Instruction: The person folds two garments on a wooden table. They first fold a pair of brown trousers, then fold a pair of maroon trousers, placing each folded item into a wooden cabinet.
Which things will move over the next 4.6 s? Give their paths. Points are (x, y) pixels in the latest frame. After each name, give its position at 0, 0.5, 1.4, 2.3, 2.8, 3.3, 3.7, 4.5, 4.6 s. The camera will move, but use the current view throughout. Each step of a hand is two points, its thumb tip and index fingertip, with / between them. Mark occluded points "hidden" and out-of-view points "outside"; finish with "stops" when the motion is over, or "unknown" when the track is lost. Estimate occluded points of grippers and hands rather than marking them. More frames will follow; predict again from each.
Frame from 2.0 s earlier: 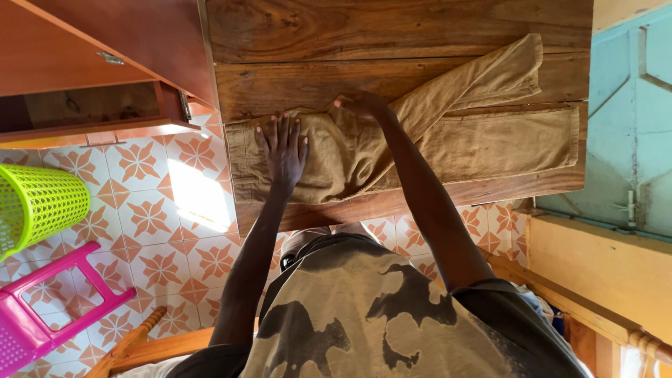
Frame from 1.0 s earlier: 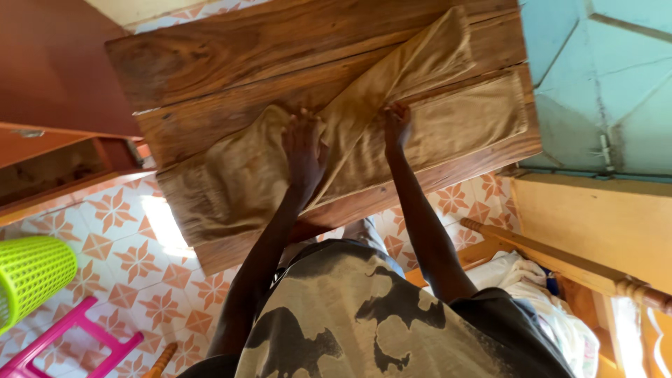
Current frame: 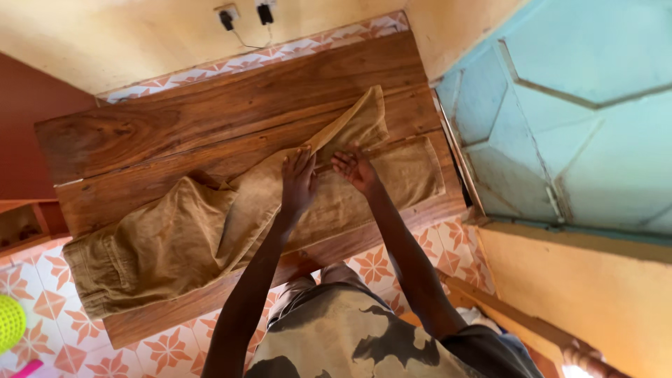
brown trousers: (257, 210) (267, 217) (282, 212) (269, 219) (258, 221) (254, 222) (250, 224) (259, 218) (261, 219)
left hand: (314, 173)/(313, 153) (349, 228)/(362, 218) (354, 233)/(369, 225) (356, 239)/(362, 227) (221, 214)/(223, 199) (201, 179)/(185, 174) (186, 175)/(173, 167) (283, 215)/(270, 196) (290, 217)/(278, 197)
right hand: (357, 146)/(345, 147) (431, 164)/(412, 154) (438, 166)/(446, 157) (415, 177)/(419, 161) (288, 201)/(273, 185) (244, 216)/(234, 198) (246, 217)/(238, 198) (285, 202)/(284, 183) (299, 200)/(300, 181)

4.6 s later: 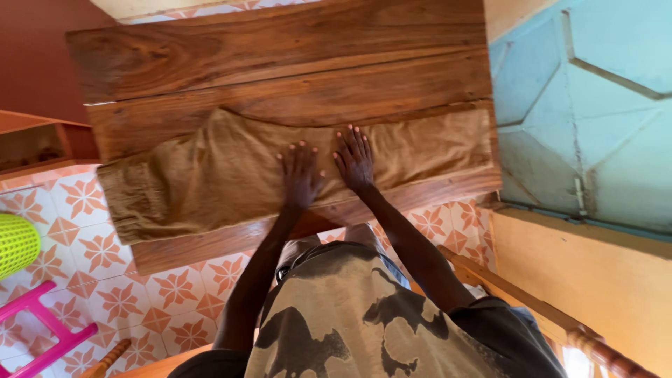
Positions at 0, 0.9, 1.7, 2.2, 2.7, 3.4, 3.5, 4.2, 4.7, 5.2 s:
brown trousers: (294, 168) (322, 167) (338, 158) (310, 169) (270, 174) (234, 181) (236, 183) (246, 175) (274, 174) (277, 170)
left hand: (324, 170)/(314, 147) (411, 168)/(405, 144) (451, 158)/(443, 142) (418, 147)/(410, 144) (287, 170)/(286, 160) (170, 184)/(167, 175) (169, 190)/(157, 179) (207, 183)/(191, 161) (247, 180)/(230, 161) (286, 177)/(274, 153)
right hand: (335, 153)/(340, 133) (472, 138)/(493, 130) (507, 137)/(508, 133) (416, 157)/(404, 165) (322, 164)/(317, 173) (269, 185)/(264, 180) (271, 185)/(266, 180) (227, 188)/(221, 169) (262, 186)/(260, 166) (321, 160)/(328, 139)

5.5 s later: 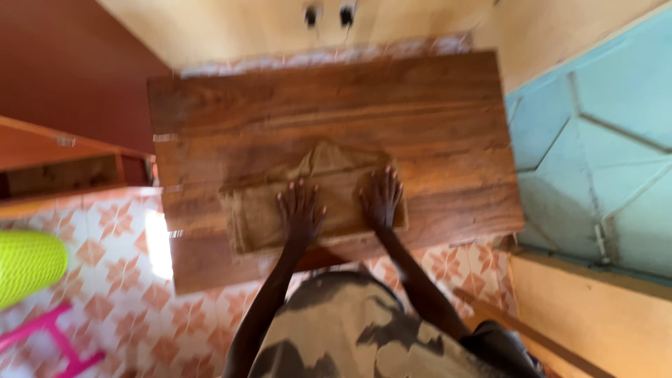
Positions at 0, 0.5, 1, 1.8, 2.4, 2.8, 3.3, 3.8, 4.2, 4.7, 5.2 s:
brown trousers: (315, 202) (321, 202) (319, 203) (318, 208) (319, 204) (316, 208) (319, 207) (325, 207) (338, 197) (315, 204) (308, 205)
left hand: (327, 209)/(317, 187) (331, 205)/(320, 188) (332, 160)/(312, 136) (337, 191)/(326, 186) (338, 188)/(332, 171) (344, 205)/(331, 178) (344, 203)/(331, 178) (338, 238)/(332, 185) (359, 228)/(354, 173) (276, 205)/(268, 190) (254, 207)/(250, 194)
right hand: (361, 189)/(375, 170) (365, 190)/(377, 172) (348, 183)/(350, 168) (347, 193)/(350, 184) (371, 179)/(372, 163) (354, 186)/(362, 166) (396, 186)/(406, 174) (395, 201)/(407, 165) (399, 193)/(391, 162) (299, 224)/(284, 194) (271, 222)/(264, 195)

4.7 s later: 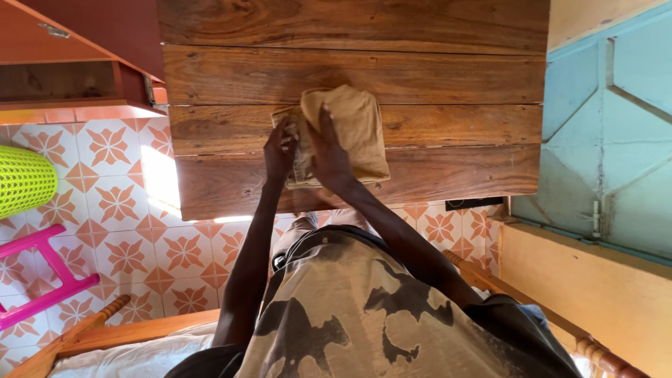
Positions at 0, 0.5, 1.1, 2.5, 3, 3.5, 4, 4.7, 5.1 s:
brown trousers: (336, 139) (328, 140) (323, 142) (330, 140) (327, 144) (327, 148) (330, 149) (320, 156) (324, 157)
left hand: (293, 136)/(286, 119) (270, 135)/(265, 121) (303, 133)/(282, 114) (332, 137)/(326, 112) (338, 159)/(331, 130) (313, 149)/(283, 134) (275, 142)/(292, 153) (354, 165)/(355, 152) (324, 154)/(331, 140)
right hand: (320, 156)/(308, 120) (286, 154)/(282, 123) (357, 126)/(352, 109) (336, 132)/(348, 107) (334, 132)/(347, 107) (351, 150)/(355, 129) (342, 145)/(349, 129) (364, 140)/(346, 145) (370, 147)/(385, 130)

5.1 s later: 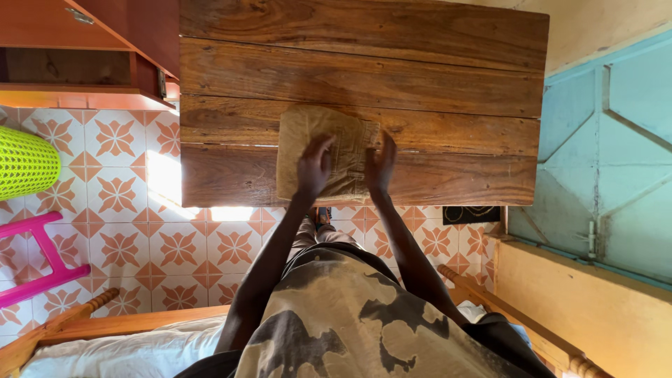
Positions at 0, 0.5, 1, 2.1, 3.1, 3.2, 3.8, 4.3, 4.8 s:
brown trousers: (326, 153) (326, 153) (325, 153) (228, 174) outside outside outside outside outside
left hand: (326, 150)/(333, 136) (328, 146)/(316, 122) (318, 151)/(311, 130) (171, 185)/(188, 184) outside outside outside outside outside
right hand: (370, 146)/(386, 131) (339, 148)/(352, 127) (340, 149)/(355, 128) (247, 149)/(279, 144) outside/(22, 109) outside/(4, 91) outside outside outside

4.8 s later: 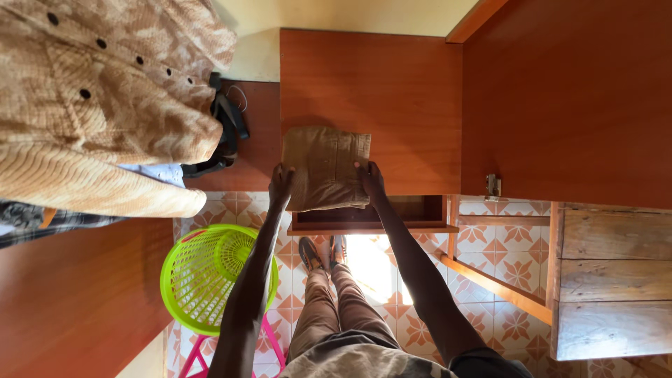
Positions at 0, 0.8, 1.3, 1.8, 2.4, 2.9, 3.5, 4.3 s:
brown trousers: (327, 168) (322, 149) (321, 152) (321, 152) (321, 152) (321, 152) hidden hidden
left hand: (291, 167)/(283, 162) (301, 181)/(299, 160) (305, 194)/(295, 179) (377, 218)/(378, 205) (489, 297)/(492, 285) (553, 370)/(557, 361) outside outside
right hand: (357, 163)/(363, 162) (342, 177)/(354, 151) (348, 186)/(360, 167) (422, 241)/(428, 224) (529, 368)/(539, 353) outside outside outside

